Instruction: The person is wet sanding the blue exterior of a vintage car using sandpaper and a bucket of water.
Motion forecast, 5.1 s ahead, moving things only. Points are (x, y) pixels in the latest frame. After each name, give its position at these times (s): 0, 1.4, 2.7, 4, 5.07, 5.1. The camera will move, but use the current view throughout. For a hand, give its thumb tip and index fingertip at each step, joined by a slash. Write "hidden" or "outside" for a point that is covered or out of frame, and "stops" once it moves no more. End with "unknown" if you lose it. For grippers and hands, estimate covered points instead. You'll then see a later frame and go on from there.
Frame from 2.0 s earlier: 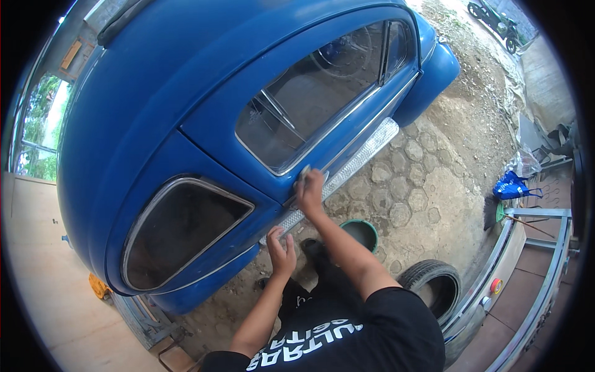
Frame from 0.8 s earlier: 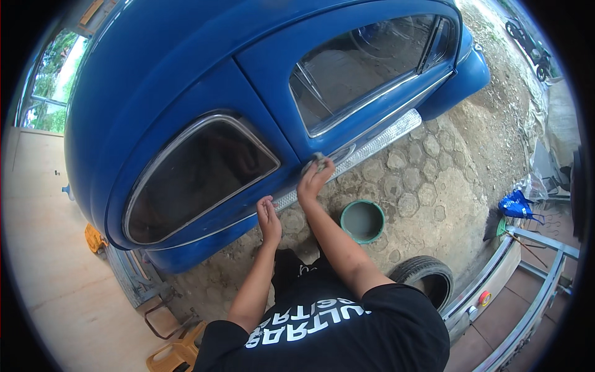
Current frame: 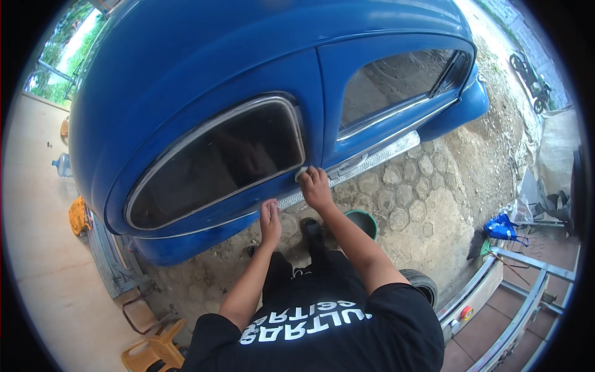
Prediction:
grey-green wiping cloth: (303, 174) (321, 171) (311, 172) (233, 204) (193, 212) (197, 212)
left hand: (271, 204)/(275, 202) (261, 210)/(268, 208) (254, 228)/(259, 225) (204, 231)/(208, 227) (186, 246)/(190, 241) (186, 245)/(190, 239)
right hand: (303, 181)/(301, 172) (311, 175)/(319, 165) (311, 167)/(323, 164) (232, 207)/(236, 198) (198, 222)/(187, 220) (200, 221)/(189, 220)

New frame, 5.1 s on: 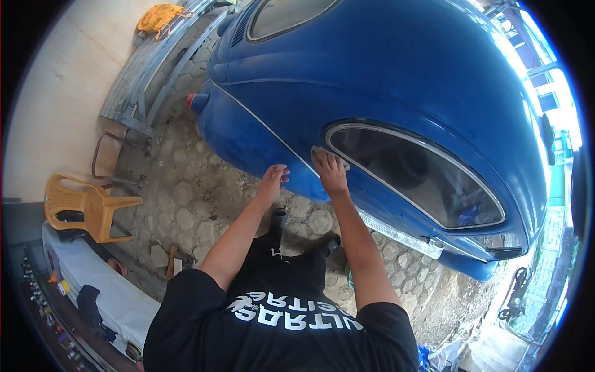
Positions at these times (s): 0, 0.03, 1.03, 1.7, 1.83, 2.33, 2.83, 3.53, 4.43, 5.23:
grey-green wiping cloth: (329, 158) (329, 161) (335, 183) (348, 194) (359, 200) (339, 196) (344, 193) (355, 191) (339, 177) (348, 192)
left hand: (280, 169)/(284, 167) (282, 168)/(286, 166) (267, 184)/(272, 183) (276, 184)/(280, 183) (287, 186)/(290, 185) (303, 190)/(305, 193) (301, 185)/(303, 186) (301, 181)/(302, 181) (294, 174)/(294, 172) (319, 193)/(318, 193)
right hand: (321, 168)/(316, 156) (321, 168)/(316, 157) (323, 182)/(322, 175) (339, 195)/(340, 192) (349, 201)/(349, 195) (349, 200)/(345, 191) (349, 188)/(348, 187) (361, 196)/(354, 186) (326, 180)/(332, 178) (356, 196)/(350, 195)

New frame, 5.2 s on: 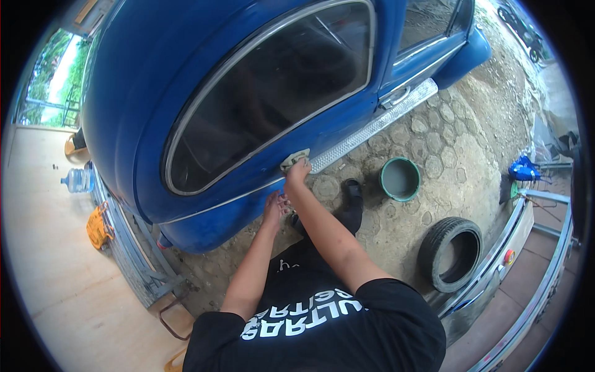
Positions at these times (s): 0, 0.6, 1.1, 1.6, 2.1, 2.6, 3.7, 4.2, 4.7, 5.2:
grey-green wiping cloth: (296, 160) (311, 149) (332, 125) (302, 143) (287, 154) (278, 151) (334, 138) (336, 140) (336, 136) (383, 144)
left hand: (276, 191)/(280, 190) (270, 188)/(274, 188) (273, 183)/(277, 184) (276, 183)/(280, 183) (272, 186)/(276, 185) (262, 191)/(265, 189) (279, 188)/(281, 188) (293, 170)/(294, 170) (313, 157)/(312, 156) (317, 177)/(316, 176)
right hand: (303, 156)/(303, 158) (317, 145)/(320, 145) (327, 124)/(332, 119) (299, 148)/(307, 139) (284, 156)/(289, 150) (283, 153)/(291, 144) (336, 137)/(340, 135) (341, 135)/(344, 137) (344, 130)/(344, 134) (383, 142)/(388, 138)

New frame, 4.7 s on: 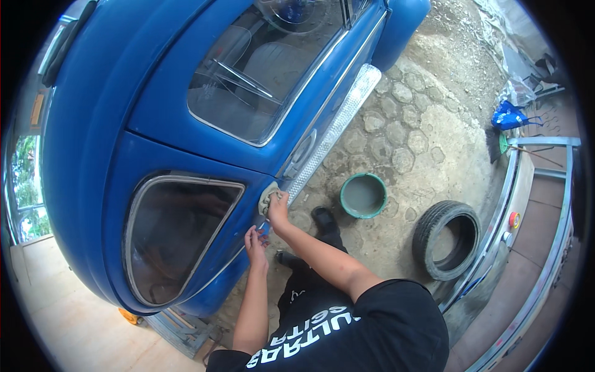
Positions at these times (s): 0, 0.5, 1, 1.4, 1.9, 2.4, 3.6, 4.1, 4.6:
grey-green wiping cloth: (270, 198) (317, 190) (356, 203) (372, 211) (378, 213) (386, 223) (363, 177) (357, 123) (322, 94)
left hand: (253, 230)/(255, 226) (266, 240)/(268, 236) (267, 246)/(268, 241) (267, 256)/(268, 251) (316, 240)/(318, 235) (384, 229)/(376, 219) (328, 183)/(319, 176) (324, 152)/(315, 148) (297, 122)/(294, 152)
right hand: (274, 191)/(279, 190) (316, 189)/(322, 179) (356, 201)/(367, 188) (378, 211)/(380, 199) (385, 209)/(383, 197) (391, 227)/(390, 214) (401, 164)/(396, 153) (388, 107)/(382, 92) (328, 75)/(345, 72)

